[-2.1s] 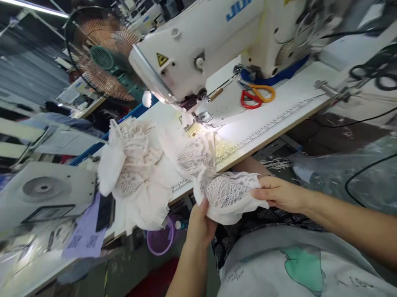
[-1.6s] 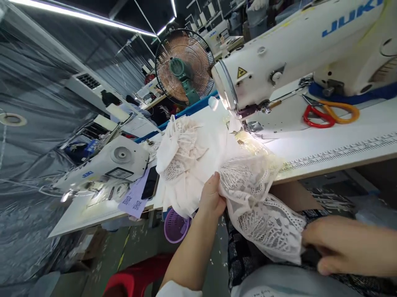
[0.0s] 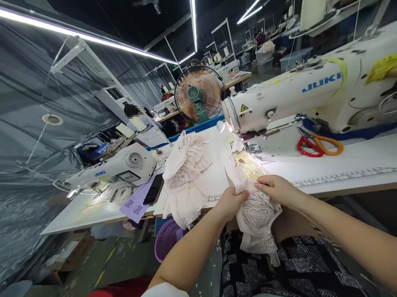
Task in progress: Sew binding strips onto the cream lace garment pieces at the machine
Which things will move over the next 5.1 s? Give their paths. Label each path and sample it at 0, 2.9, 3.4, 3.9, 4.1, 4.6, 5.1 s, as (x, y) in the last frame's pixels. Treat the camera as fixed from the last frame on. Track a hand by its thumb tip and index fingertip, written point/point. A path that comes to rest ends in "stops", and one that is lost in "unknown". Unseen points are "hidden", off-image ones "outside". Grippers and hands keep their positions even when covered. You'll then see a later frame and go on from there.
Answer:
cream lace bra piece: (256, 208) (280, 201) (277, 198) (256, 189) (250, 186) (241, 179) (237, 177)
left hand: (253, 193)/(253, 194) (252, 164)/(249, 158) (250, 163)/(249, 160) (256, 165)/(252, 167) (256, 164)/(252, 167) (253, 160)/(250, 163) (252, 159)/(249, 159)

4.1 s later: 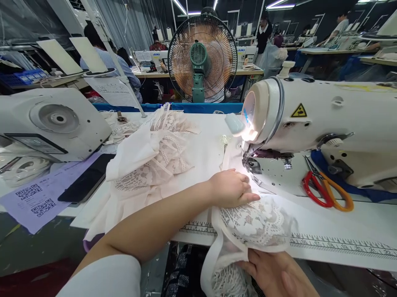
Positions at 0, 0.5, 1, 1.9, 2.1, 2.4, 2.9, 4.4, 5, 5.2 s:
cream lace bra piece: (245, 235) (233, 218) (228, 211) (223, 207) (225, 205) (227, 208) (233, 216) (228, 203) (226, 193) (225, 190)
left hand: (259, 200)/(247, 196) (255, 191)/(245, 189) (253, 187)/(244, 181) (250, 188)/(240, 173) (247, 188)/(242, 169) (245, 195)/(242, 174) (232, 200)/(238, 198) (241, 188)/(247, 187) (238, 178)/(243, 175) (237, 173)/(242, 171)
right hand: (285, 267)/(249, 235) (260, 232)/(252, 218) (249, 218)/(250, 208) (250, 212)/(239, 195) (250, 213)/(236, 193) (256, 237)/(247, 211) (267, 190)/(258, 192) (260, 197)/(250, 193) (265, 193)/(257, 190) (265, 193)/(258, 191)

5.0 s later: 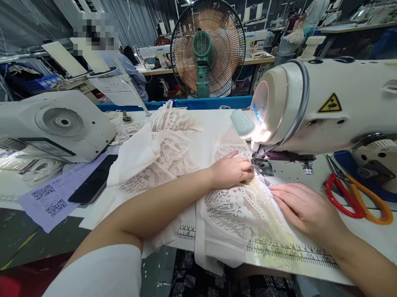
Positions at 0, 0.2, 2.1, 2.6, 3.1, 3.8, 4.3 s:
cream lace bra piece: (233, 196) (232, 194) hidden hidden (221, 196) (237, 200) (249, 203)
right hand: (278, 200)/(268, 196) (278, 200)/(269, 197) (46, 243)/(64, 234) unknown

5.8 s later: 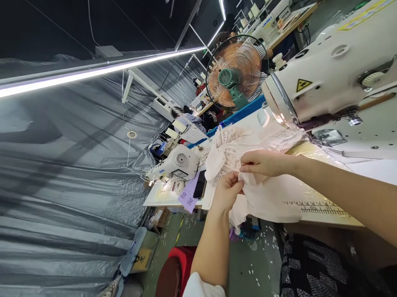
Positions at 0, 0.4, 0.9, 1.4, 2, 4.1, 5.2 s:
cream lace bra piece: (270, 175) (267, 178) (267, 177) (266, 178) (267, 179) (323, 148) (278, 157)
left hand: (247, 183)/(246, 180) (244, 191)/(245, 182) (253, 183)/(249, 180) (252, 187)/(250, 187) (255, 189)/(251, 189) unknown
right hand: (239, 170)/(251, 173) (241, 169)/(251, 174) (244, 164)/(253, 171) (244, 165)/(253, 171) (244, 166)/(253, 172) (318, 171)/(329, 169) unknown

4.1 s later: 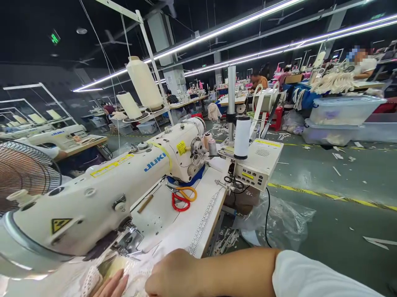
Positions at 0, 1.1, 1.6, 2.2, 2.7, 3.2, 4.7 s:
cream lace bra piece: (136, 276) outside outside outside outside outside outside

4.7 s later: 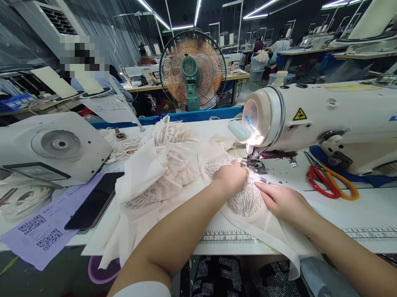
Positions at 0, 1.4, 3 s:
cream lace bra piece: (239, 194) (240, 185) (240, 173)
left hand: (240, 180)/(243, 177) (233, 172)/(232, 175) (232, 180)/(231, 158)
right hand: (264, 192)/(253, 186) (273, 198)/(260, 192) (262, 188)/(255, 185)

